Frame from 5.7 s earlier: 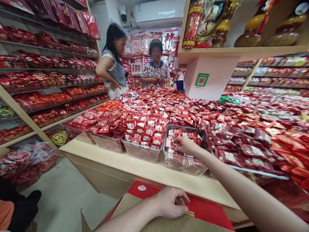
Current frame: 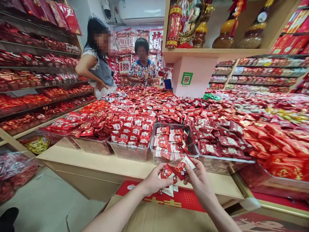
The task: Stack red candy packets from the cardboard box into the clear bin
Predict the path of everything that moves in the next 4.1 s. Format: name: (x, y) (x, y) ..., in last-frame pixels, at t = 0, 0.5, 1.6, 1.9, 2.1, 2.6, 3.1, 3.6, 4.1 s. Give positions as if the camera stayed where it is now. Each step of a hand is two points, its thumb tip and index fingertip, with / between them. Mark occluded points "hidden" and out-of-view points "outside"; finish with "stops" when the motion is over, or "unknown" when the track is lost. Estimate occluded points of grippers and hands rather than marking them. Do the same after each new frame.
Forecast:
bunch of red and white candy packets: (168, 179) (168, 182) (167, 182) (167, 182) (167, 182) (167, 182) (166, 180) (166, 185) (165, 185)
red and white candy packet: (184, 167) (173, 137) (174, 143) (174, 143) (175, 142) (174, 143) (176, 146) stops
left hand: (174, 182)/(172, 168) (173, 184)/(170, 174) (173, 185)/(171, 175) (173, 185)/(171, 175) (173, 185)/(170, 175) (173, 185)/(171, 175) (172, 180)/(168, 169) stops
right hand: (187, 167)/(188, 162) (179, 140)/(171, 134) (180, 144)/(177, 145) (181, 144)/(178, 144) (181, 145)/(179, 145) (177, 148)/(176, 146) (180, 164)/(184, 170) (167, 186)/(169, 186) (171, 190)/(169, 186)

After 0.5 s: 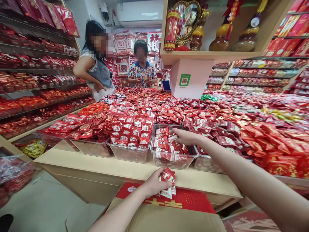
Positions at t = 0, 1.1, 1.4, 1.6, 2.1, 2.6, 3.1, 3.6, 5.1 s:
red and white candy packet: (173, 137) (174, 143) (173, 143) (174, 142) (174, 144) (176, 146) stops
left hand: (173, 184)/(170, 174) (173, 185)/(171, 175) (173, 185)/(171, 175) (173, 185)/(171, 175) (173, 185)/(171, 175) (172, 180)/(168, 170) (172, 177)/(168, 170) (172, 179)/(167, 170) (174, 175)/(171, 167)
right hand: (178, 140)/(170, 135) (179, 144)/(176, 145) (180, 144)/(177, 145) (180, 145)/(179, 145) (176, 149)/(175, 146) (180, 164)/(184, 170) (167, 186)/(169, 186) (172, 190)/(170, 186) (184, 178)/(180, 169)

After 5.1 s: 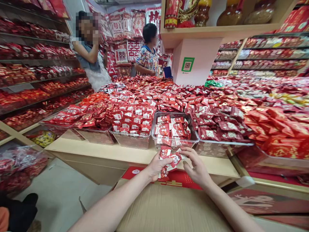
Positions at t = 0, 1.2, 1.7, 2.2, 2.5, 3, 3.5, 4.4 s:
bunch of red and white candy packets: (165, 162) (165, 160) (166, 160) (172, 169) (171, 166) (174, 162) (173, 164) (172, 164)
red and white candy packet: (175, 159) (176, 133) stops
red and white candy packet: hidden hidden hidden hidden hidden (180, 163) (186, 144) (184, 125)
left hand: (174, 159)/(171, 152) (172, 161)/(167, 155) (172, 161)/(168, 155) (178, 175)/(176, 161) (175, 164)/(176, 162) (176, 164)/(177, 163) (174, 165)/(174, 162) (172, 167)/(173, 164)
right hand: (184, 161)/(180, 153) (183, 134)/(178, 137) (184, 129)/(181, 132) (177, 167)/(175, 165) (181, 162)/(182, 164) (183, 159)/(184, 162) (191, 149)/(190, 148) (187, 130)/(187, 132)

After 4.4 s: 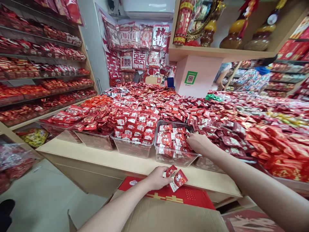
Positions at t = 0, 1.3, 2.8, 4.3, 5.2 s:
bunch of red and white candy packets: (174, 177) (166, 163) (163, 177) (167, 197) (164, 191)
red and white candy packet: (179, 180) (197, 146) hidden hidden hidden
red and white candy packet: hidden hidden (184, 159) (177, 188) (165, 141)
left hand: (174, 179)/(174, 176) (173, 168)/(169, 166) (171, 163)/(174, 170) (177, 172)/(183, 190) (178, 178)/(178, 176)
right hand: (191, 141)/(190, 143) (199, 137)/(197, 136) (190, 160)/(189, 162) (182, 186)/(173, 184) (168, 147)/(168, 148)

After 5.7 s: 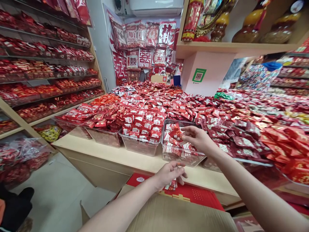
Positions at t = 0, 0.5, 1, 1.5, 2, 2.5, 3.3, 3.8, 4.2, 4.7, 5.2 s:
bunch of red and white candy packets: (171, 184) (184, 178) (181, 178) (178, 178) (175, 178) (183, 170) (184, 177) (182, 176) (185, 169) hidden hidden
left hand: (184, 169)/(185, 166) (193, 185)/(192, 186) (186, 179)/(188, 178) (185, 182)/(187, 180) (182, 166)/(180, 161) (186, 167)/(185, 161) (183, 166)/(183, 163) (187, 178)/(185, 170) (181, 160)/(180, 164) (183, 177)/(183, 174) (185, 177)/(185, 174)
right hand: (181, 138)/(179, 132) (190, 175)/(186, 175) (180, 141)/(180, 139) (175, 140)/(177, 141) (185, 153)/(186, 155) (184, 174)/(184, 177) (190, 179)/(185, 164) (186, 174)/(187, 177) (194, 172)/(193, 166) (175, 131)/(176, 125) (182, 125)/(183, 120)

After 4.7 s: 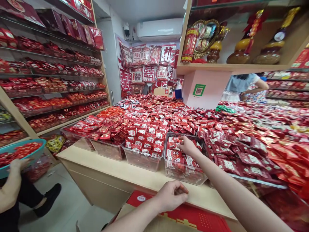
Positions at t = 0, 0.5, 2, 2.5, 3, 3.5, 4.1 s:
left hand: (188, 197)/(188, 194) (190, 197)/(190, 194) (190, 213)/(195, 210) (187, 211)/(192, 208) (187, 213)/(191, 209) stops
right hand: (178, 145)/(179, 138) (185, 139)/(185, 134) (178, 145)/(180, 146) (171, 145)/(172, 142) (176, 139)/(175, 139) (174, 141)/(175, 139) (171, 145)/(171, 141)

